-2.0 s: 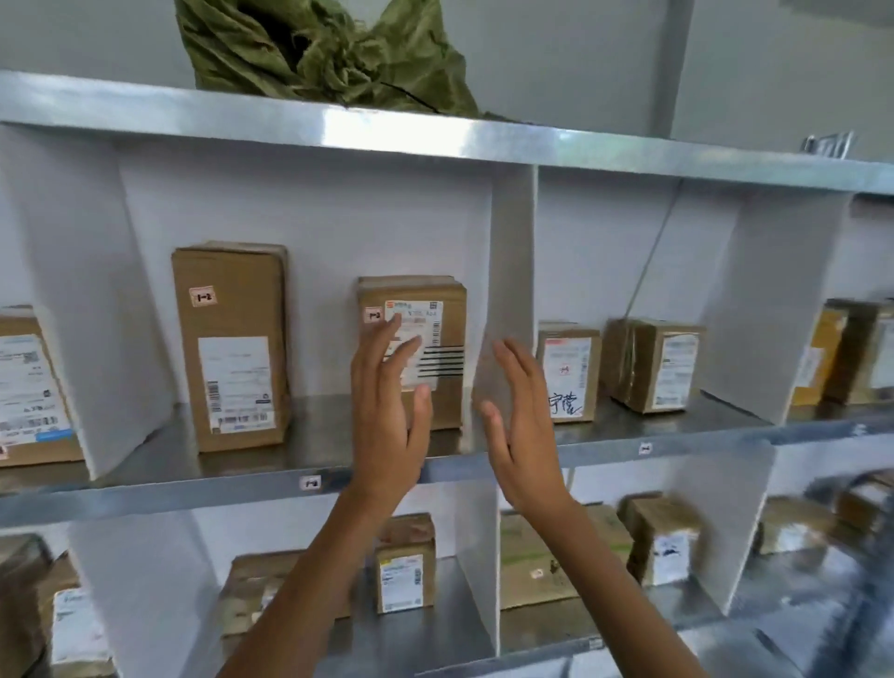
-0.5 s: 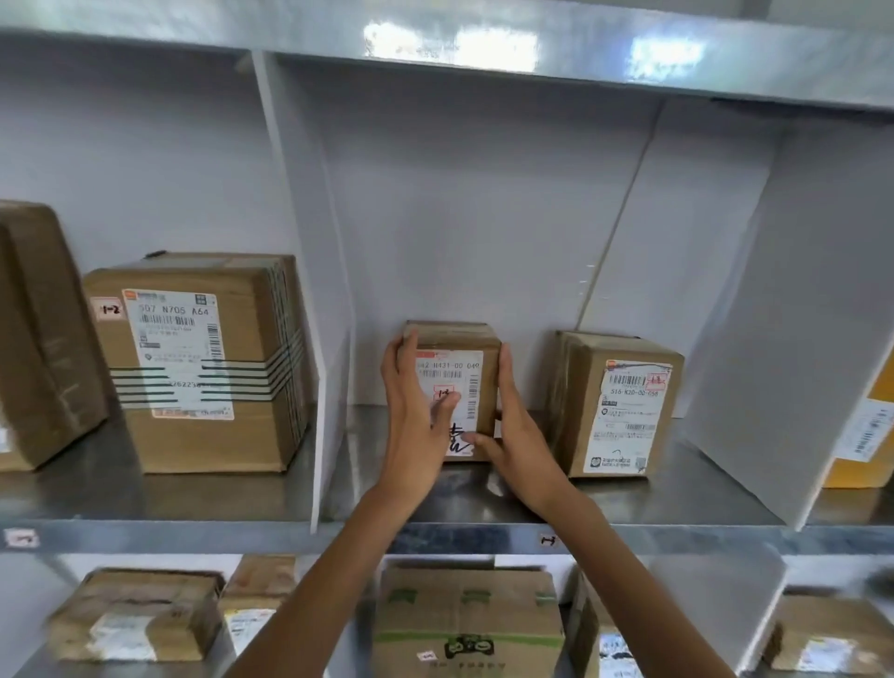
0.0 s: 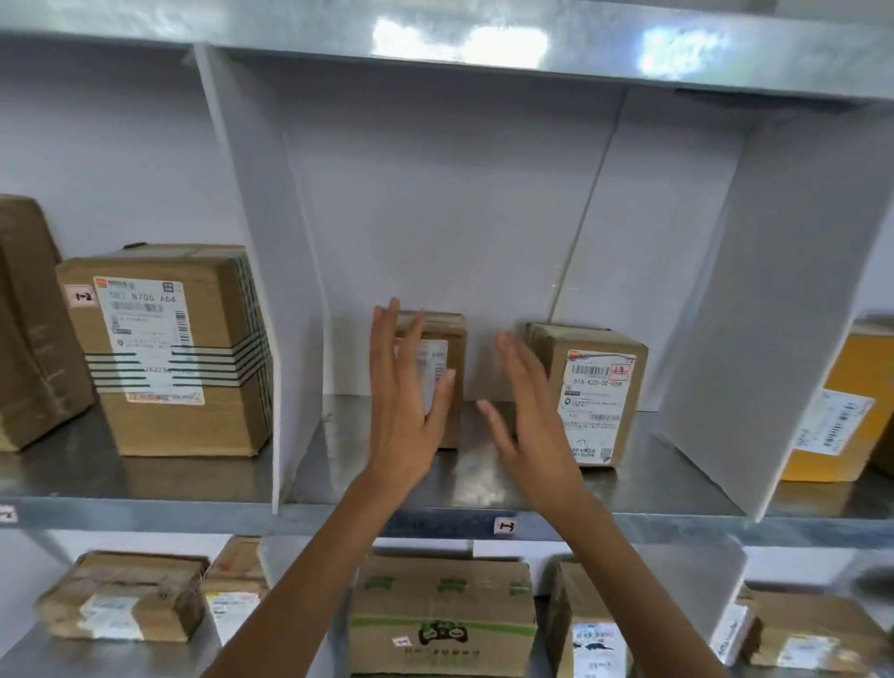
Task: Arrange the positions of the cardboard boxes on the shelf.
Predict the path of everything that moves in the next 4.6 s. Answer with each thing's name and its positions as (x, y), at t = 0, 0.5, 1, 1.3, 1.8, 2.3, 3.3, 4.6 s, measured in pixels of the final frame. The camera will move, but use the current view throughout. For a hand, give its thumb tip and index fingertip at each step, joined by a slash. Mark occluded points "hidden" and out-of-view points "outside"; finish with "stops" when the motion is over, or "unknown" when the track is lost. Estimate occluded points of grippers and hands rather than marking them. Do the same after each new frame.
small cardboard box with red-topped white label: (590, 397) (580, 396) (579, 390) (568, 395) stops
left hand: (449, 361)/(419, 309) (577, 384)/(567, 327) (572, 386)/(569, 330) (607, 388)/(571, 323) outside outside (868, 394)/(835, 352) outside
right hand: (479, 394)/(503, 330) (595, 401)/(638, 345) (602, 404)/(633, 345) (664, 406)/(701, 350) outside outside outside outside

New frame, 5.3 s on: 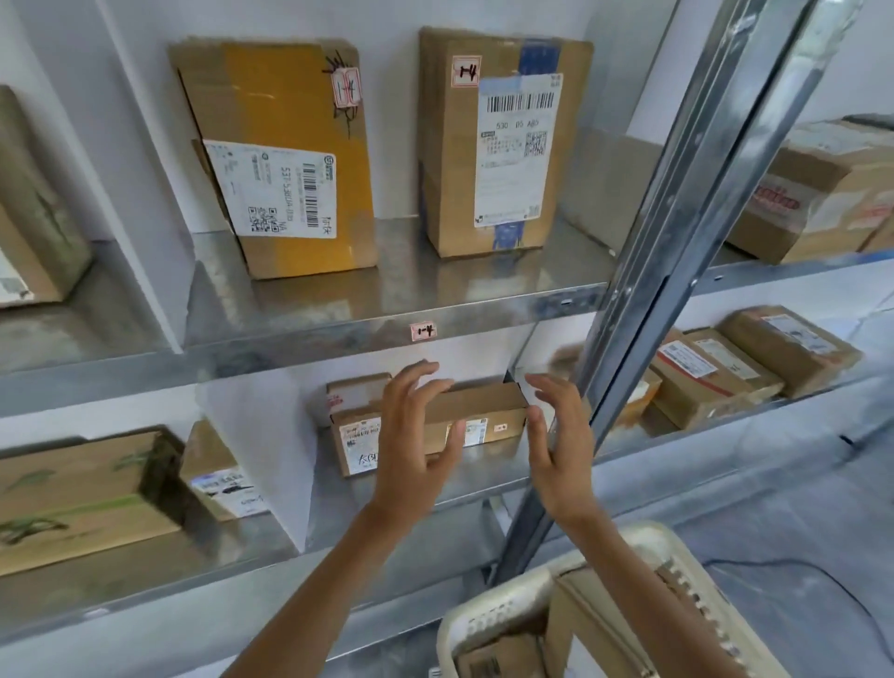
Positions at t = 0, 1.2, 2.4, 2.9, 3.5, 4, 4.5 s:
left hand: (457, 408)/(450, 378) (442, 430)/(444, 412) (366, 443)/(355, 420) (160, 632)/(163, 573) outside outside outside
right hand: (537, 400)/(531, 374) (500, 410)/(521, 392) (396, 433)/(406, 397) (242, 601)/(264, 539) outside/(6, 584) (81, 539)/(97, 497) (81, 535)/(100, 497)

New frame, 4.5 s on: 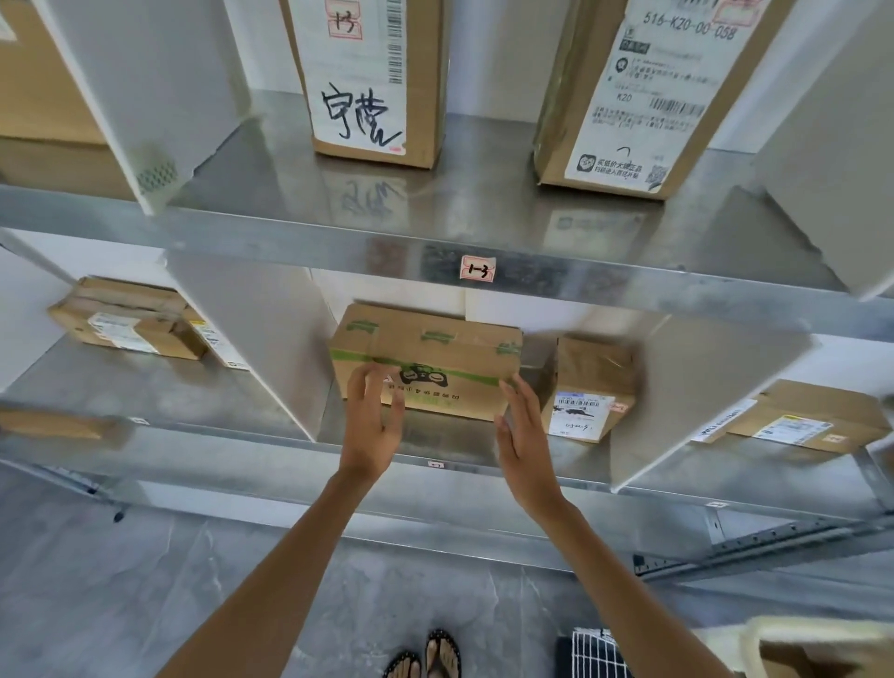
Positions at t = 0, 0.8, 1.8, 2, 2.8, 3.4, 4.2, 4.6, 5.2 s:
left hand: (399, 387)/(397, 373) (561, 400)/(556, 373) (559, 403)/(548, 375) (443, 413)/(433, 376) outside (124, 348)/(104, 291) (165, 322)/(195, 305) (124, 320)/(137, 287) (24, 315)/(31, 292)
right hand: (498, 410)/(497, 380) (607, 414)/(619, 381) (592, 415)/(596, 382) (507, 414)/(506, 378) (79, 454)/(100, 384) (162, 347)/(208, 309) (205, 336)/(252, 315) (193, 344)/(217, 313) (123, 335)/(151, 318)

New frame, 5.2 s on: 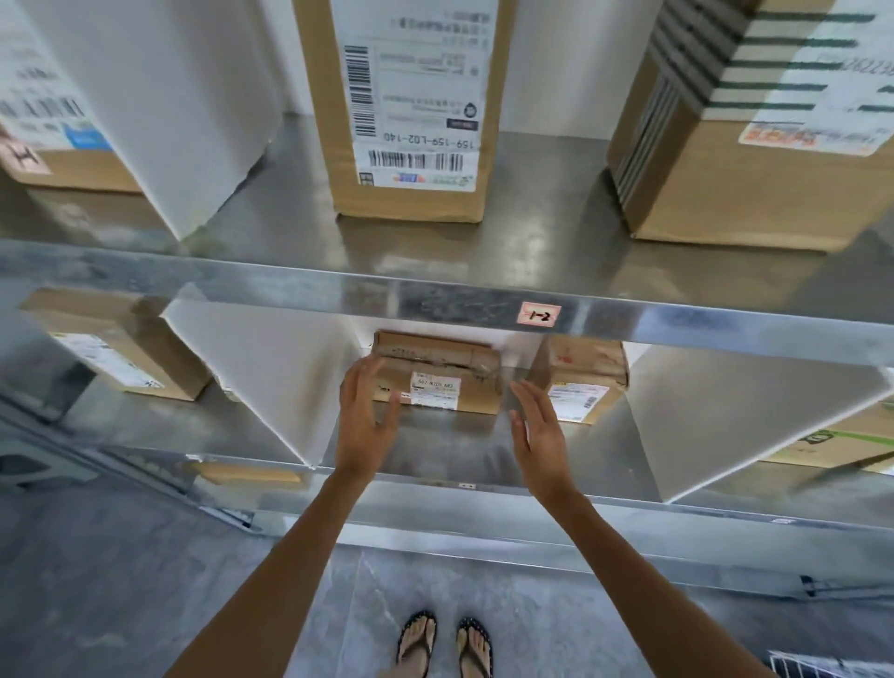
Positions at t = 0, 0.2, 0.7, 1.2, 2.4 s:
cardboard box with clear tape and white label: (119, 345) (119, 345) (119, 345) (119, 345) (100, 339)
left hand: (399, 387)/(385, 359) (394, 388)/(381, 365) (391, 405)/(384, 373) (256, 522)/(242, 465) (51, 362)/(14, 300)
right hand: (513, 408)/(511, 382) (501, 408)/(501, 392) (490, 415)/(497, 394) (350, 534)/(365, 484) (15, 353)/(96, 303)

